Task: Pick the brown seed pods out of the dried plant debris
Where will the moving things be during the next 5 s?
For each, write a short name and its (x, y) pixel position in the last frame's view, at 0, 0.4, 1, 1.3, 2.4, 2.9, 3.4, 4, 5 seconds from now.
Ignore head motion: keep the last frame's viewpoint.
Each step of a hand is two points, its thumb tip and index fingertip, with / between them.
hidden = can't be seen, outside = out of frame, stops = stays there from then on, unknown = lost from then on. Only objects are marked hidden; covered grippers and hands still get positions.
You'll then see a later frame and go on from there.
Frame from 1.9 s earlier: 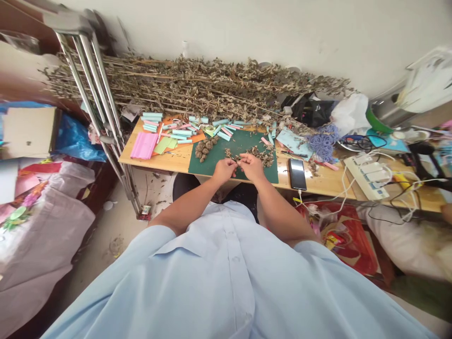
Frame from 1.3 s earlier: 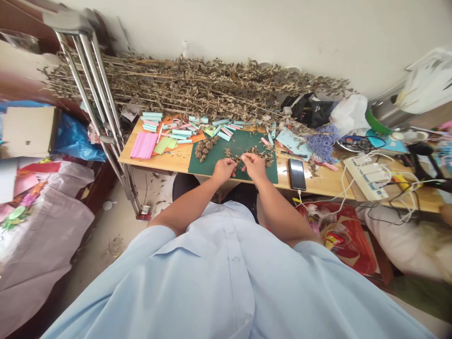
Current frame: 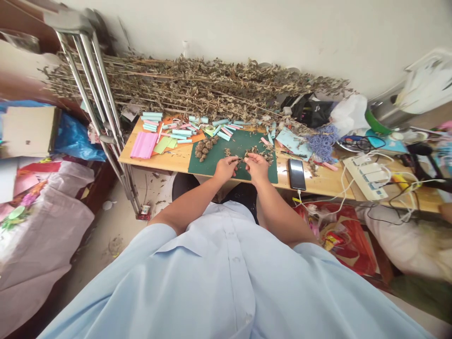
small dried plant sprig: hidden hidden hidden (259, 169) (243, 162) (238, 164) stops
left hand: (237, 162)/(240, 160) (235, 160)/(239, 158) (236, 162)/(237, 163) (238, 167)/(242, 166) (239, 165)/(241, 165) (239, 166)/(238, 169) (237, 166)/(238, 169) (238, 166)/(238, 169) (241, 187)/(239, 185)
right hand: (245, 158)/(247, 155) (247, 159)/(249, 156) (239, 182)/(237, 181) (259, 170)/(260, 167) (248, 160)/(248, 160) (238, 163)/(239, 163) (240, 162)/(242, 163) (241, 160)/(240, 160) (243, 165)/(242, 163)

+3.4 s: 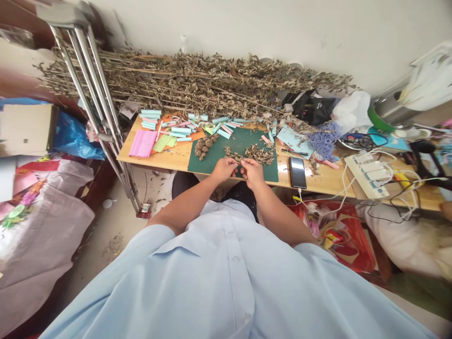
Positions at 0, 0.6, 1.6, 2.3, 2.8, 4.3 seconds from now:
small dried plant sprig: hidden hidden hidden (250, 150) (247, 158) (237, 161)
left hand: (238, 165)/(238, 168) (239, 165)/(238, 168) (241, 186)/(239, 183) (243, 173)/(233, 178) (242, 166)/(240, 165) (235, 163)/(236, 165)
right hand: (240, 160)/(242, 162) (241, 159)/(240, 159) (243, 163)/(242, 161) (253, 152)/(250, 151) (252, 156)/(250, 155) (239, 161)/(239, 162)

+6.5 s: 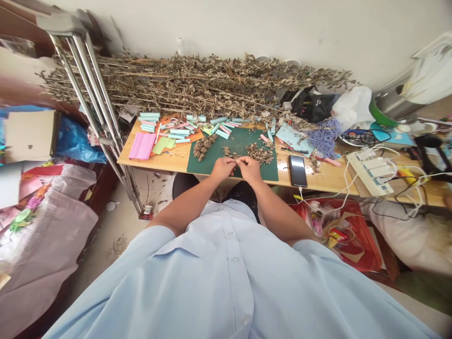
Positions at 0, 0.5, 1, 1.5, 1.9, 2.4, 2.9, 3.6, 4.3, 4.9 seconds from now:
right hand: (238, 160)/(236, 162) (238, 159)/(237, 160) (237, 159)/(235, 160) (235, 159)/(234, 157) (237, 160)/(234, 153) (238, 153)/(237, 152) (235, 158)/(232, 160) (240, 156)/(237, 158) (242, 156)/(243, 154) (244, 156)/(245, 155)

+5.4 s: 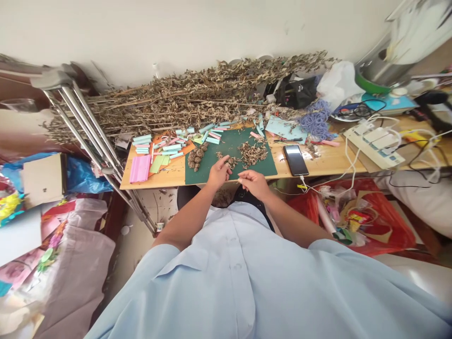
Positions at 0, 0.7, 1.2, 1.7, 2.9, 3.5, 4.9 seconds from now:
small dried plant sprig: hidden (244, 154) (251, 150) (231, 165) (235, 162) (235, 163) hidden
left hand: (229, 164)/(229, 156) (232, 166)/(232, 169) (233, 167)/(233, 169) (235, 169)/(233, 161) (231, 166)/(233, 164) stops
right hand: (238, 180)/(238, 177) (245, 157)/(245, 154) (251, 148)/(252, 151) (230, 163)/(233, 165) (237, 157)/(242, 162) (240, 161)/(244, 168) (242, 144)/(243, 147)

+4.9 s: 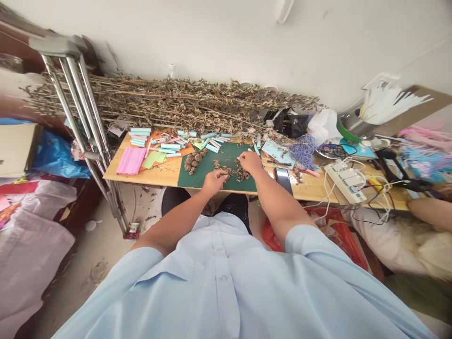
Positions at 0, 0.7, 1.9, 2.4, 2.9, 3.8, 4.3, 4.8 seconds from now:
small dried plant sprig: (238, 159) hidden (226, 170) (228, 173) stops

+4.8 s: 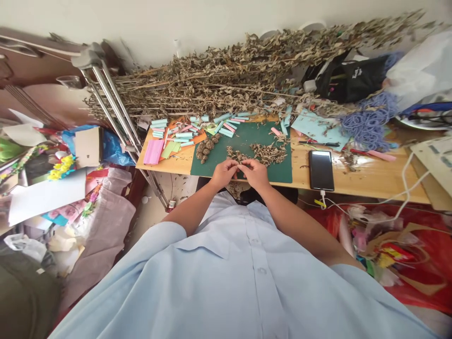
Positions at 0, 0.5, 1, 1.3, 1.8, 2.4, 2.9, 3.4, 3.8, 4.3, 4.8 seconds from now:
right hand: (239, 165)/(240, 165) (244, 163)/(243, 166) (248, 162)/(248, 164) (246, 163)/(245, 165) (245, 165)/(246, 167) (248, 164)/(248, 166) (246, 164)/(247, 166) (243, 166)/(244, 168) (245, 165)/(246, 167) (245, 186)/(243, 186) (253, 186)/(250, 186)

